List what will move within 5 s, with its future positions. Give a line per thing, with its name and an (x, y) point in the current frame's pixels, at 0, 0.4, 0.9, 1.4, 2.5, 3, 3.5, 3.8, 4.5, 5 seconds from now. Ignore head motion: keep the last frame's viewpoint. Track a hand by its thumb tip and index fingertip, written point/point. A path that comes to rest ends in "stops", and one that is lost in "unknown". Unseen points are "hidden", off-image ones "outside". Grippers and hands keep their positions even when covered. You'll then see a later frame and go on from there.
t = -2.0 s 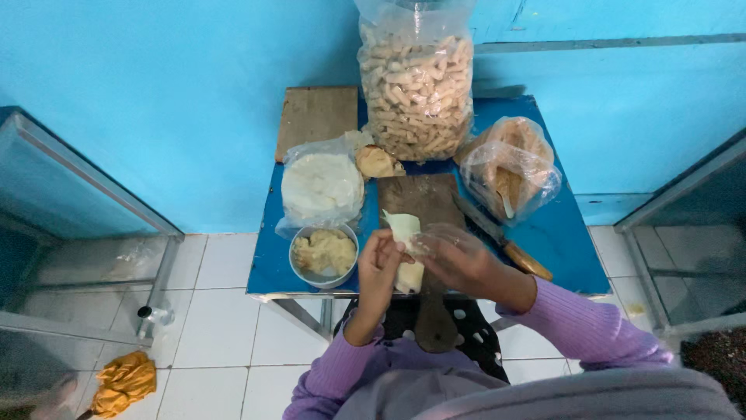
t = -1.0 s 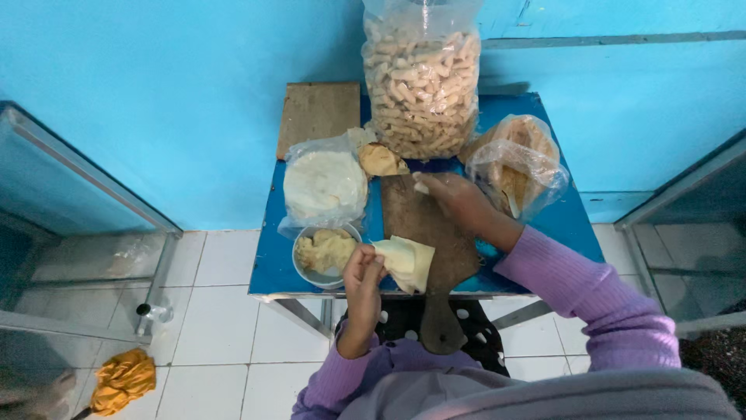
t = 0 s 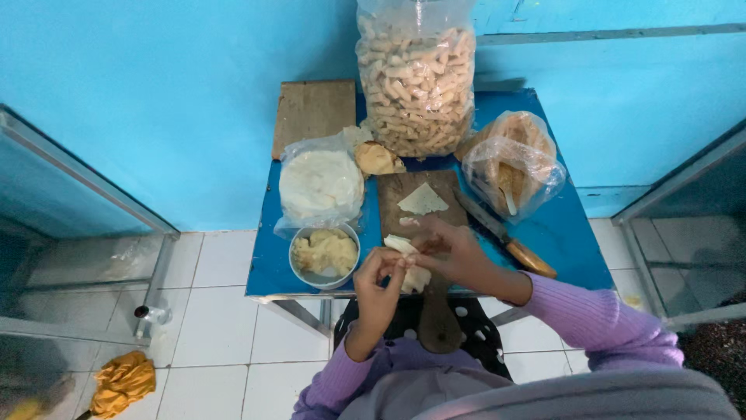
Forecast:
thin pastry wrapper sheet: hidden (432, 221) (417, 202) (419, 208) (424, 206) (418, 201) hidden hidden hidden hidden
thin pastry wrapper sheet: (400, 245) (391, 262) (390, 264) (392, 260) (394, 261) (412, 252) (427, 225) (433, 214) (427, 214) (424, 210)
left hand: (402, 262)/(401, 260) (378, 264)/(383, 261) (379, 272)/(380, 267) (387, 270)/(383, 271) (392, 270)/(388, 272) (410, 274)/(409, 264) (409, 268)/(401, 256) (401, 268)/(398, 258) (402, 268)/(397, 258) (410, 267)/(399, 245)
right hand: (413, 262)/(405, 223) (442, 206)/(440, 174) (433, 210)/(419, 184) (434, 214)/(426, 186) (432, 193)/(432, 162) (422, 238)/(406, 213) (439, 225)/(429, 189) (437, 211)/(423, 171) (435, 208)/(433, 170) (436, 211)/(440, 173)

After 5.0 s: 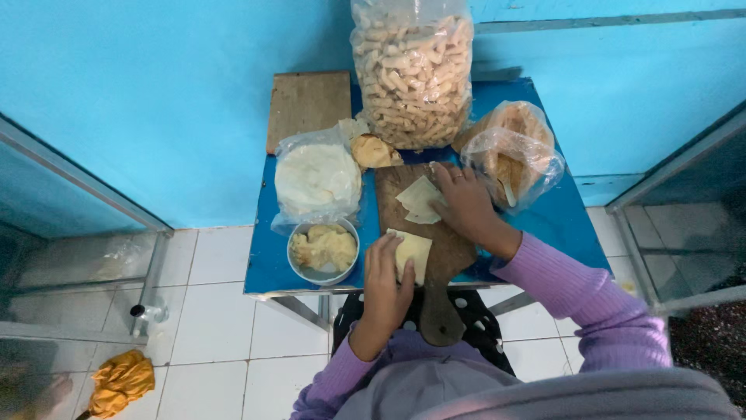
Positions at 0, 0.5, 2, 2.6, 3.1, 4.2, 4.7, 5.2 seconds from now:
stack of pale yellow pastry wrappers: (410, 254) (402, 256) (406, 265) (404, 267) (404, 267) (404, 267) (407, 229) (411, 228)
left hand: (409, 261)/(398, 239) (390, 282)/(363, 239) (405, 278)/(401, 254) (395, 277)/(392, 251) (397, 276)/(392, 250) (396, 278)/(390, 249) (403, 240)/(406, 220) (408, 240)/(405, 214)
right hand: (433, 204)/(437, 165) (405, 283)/(402, 225) (418, 289)/(433, 252) (444, 212)/(442, 189) (443, 231)/(441, 202) (424, 184)/(422, 175) (417, 246)/(425, 222) (419, 244)/(430, 218)

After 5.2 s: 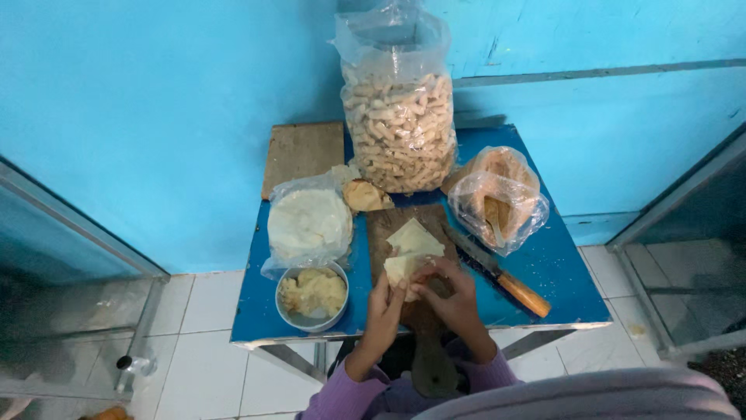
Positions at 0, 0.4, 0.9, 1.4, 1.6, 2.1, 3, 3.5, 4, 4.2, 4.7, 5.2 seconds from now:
stack of pale yellow pastry wrappers: (403, 271) (405, 275) (396, 277) (389, 277) (389, 277) (388, 277) (386, 278) (386, 279) (384, 271) (387, 273) (390, 282) (384, 278)
thin pastry wrapper sheet: hidden hidden (419, 271) (411, 242) (411, 242) (417, 249) (418, 251) (414, 249) (420, 246) (420, 246) hidden hidden
left hand: (402, 283)/(399, 256) (398, 282)/(407, 270) (389, 281)/(391, 256) (385, 282)/(378, 256) (384, 281)/(378, 256) (382, 283)/(378, 258) (379, 284)/(374, 259) (381, 285)/(374, 259) (381, 286)/(377, 255) (379, 286)/(375, 256) (386, 286)/(380, 259) (377, 284)/(373, 258)
right hand: (413, 287)/(424, 260) (412, 283)/(428, 252) (429, 276)/(438, 247) (426, 255)/(432, 225) (419, 269)/(425, 231) (441, 257)/(445, 231) (441, 269)/(444, 247) (426, 262)/(420, 242) (393, 292)/(398, 264) (394, 296)/(397, 268) (442, 260)/(450, 235) (432, 275)/(429, 256)

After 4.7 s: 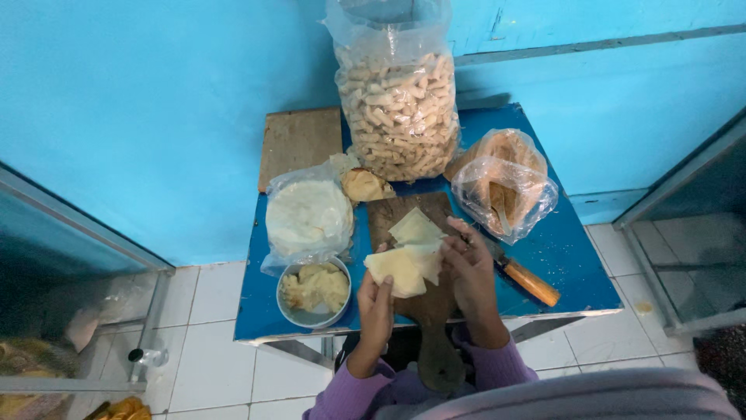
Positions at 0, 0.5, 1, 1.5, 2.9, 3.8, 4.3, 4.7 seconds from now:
thin pastry wrapper sheet: (425, 259) (422, 245) (425, 244) hidden hidden hidden hidden hidden
thin pastry wrapper sheet: hidden hidden hidden (419, 260) (431, 247) (431, 247) hidden hidden
right hand: (446, 247)/(454, 222) (437, 263)/(433, 245) (428, 281)/(427, 259) (418, 266)/(427, 241) (401, 293)/(405, 270) (406, 280)/(413, 262) (413, 275)/(418, 252) (469, 249)/(476, 222)

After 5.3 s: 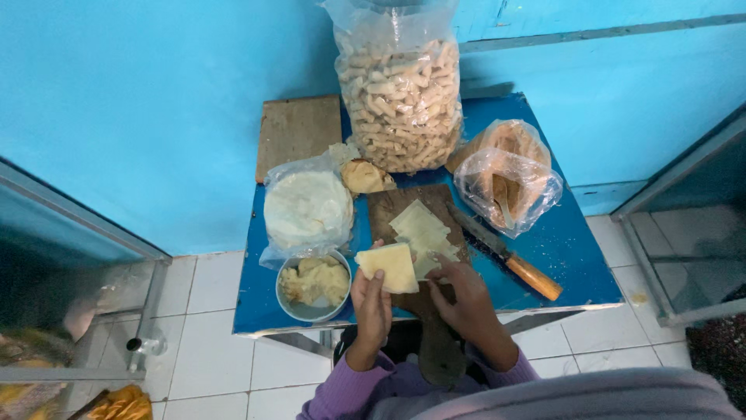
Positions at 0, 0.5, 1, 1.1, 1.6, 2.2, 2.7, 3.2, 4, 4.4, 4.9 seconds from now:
stack of pale yellow pastry wrappers: (389, 267) (395, 262) (394, 260) (394, 261) (399, 265) (390, 267) (388, 266) (396, 262) (394, 268) (387, 268) (412, 291)
thin pastry wrapper sheet: hidden hidden hidden hidden hidden hidden hidden hidden (463, 241) (429, 279) (430, 283)
left hand: (379, 270)/(377, 244) (385, 276)/(387, 243) (398, 274)/(387, 241) (396, 275)/(387, 244) (399, 277)/(394, 247) (378, 271)/(377, 248) (377, 272)/(377, 247) (395, 282)/(389, 247) (386, 273)/(383, 247) (380, 275)/(381, 253) (396, 297)/(398, 273)
right hand: (431, 286)/(435, 256) (405, 290)/(412, 265) (410, 274)/(412, 261) (409, 278)/(413, 262) (414, 269)/(419, 239) (458, 262)/(467, 245) (426, 302)/(426, 286) (406, 294)/(414, 269) (474, 251)/(484, 238) (436, 306)/(433, 288) (436, 306)/(444, 265)

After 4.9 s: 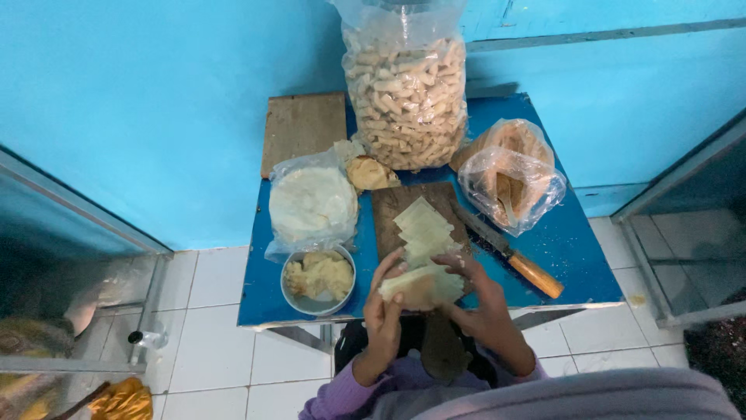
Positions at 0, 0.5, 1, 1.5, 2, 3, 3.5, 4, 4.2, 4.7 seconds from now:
stack of pale yellow pastry wrappers: (414, 287) (414, 218) (390, 198) stops
small bowl of yellow paste: (318, 278) (318, 278) (322, 273) (342, 275) (348, 274) stops
left hand: (398, 294)/(400, 269) (340, 309)/(303, 292) (357, 295)/(272, 258) (368, 294)/(319, 290) (371, 297)/(333, 286) (377, 297)/(349, 291) (377, 299)/(349, 291) (377, 299)/(349, 290) (376, 300)/(355, 290) (375, 296)/(341, 289)
right hand: (437, 302)/(447, 262) (420, 244)/(419, 190) (399, 187)/(403, 148) (380, 295)/(354, 280) (371, 301)/(350, 282) (391, 302)/(366, 287) (391, 300)/(364, 289) (388, 300)/(365, 291) (382, 300)/(364, 287) (389, 297)/(364, 289)

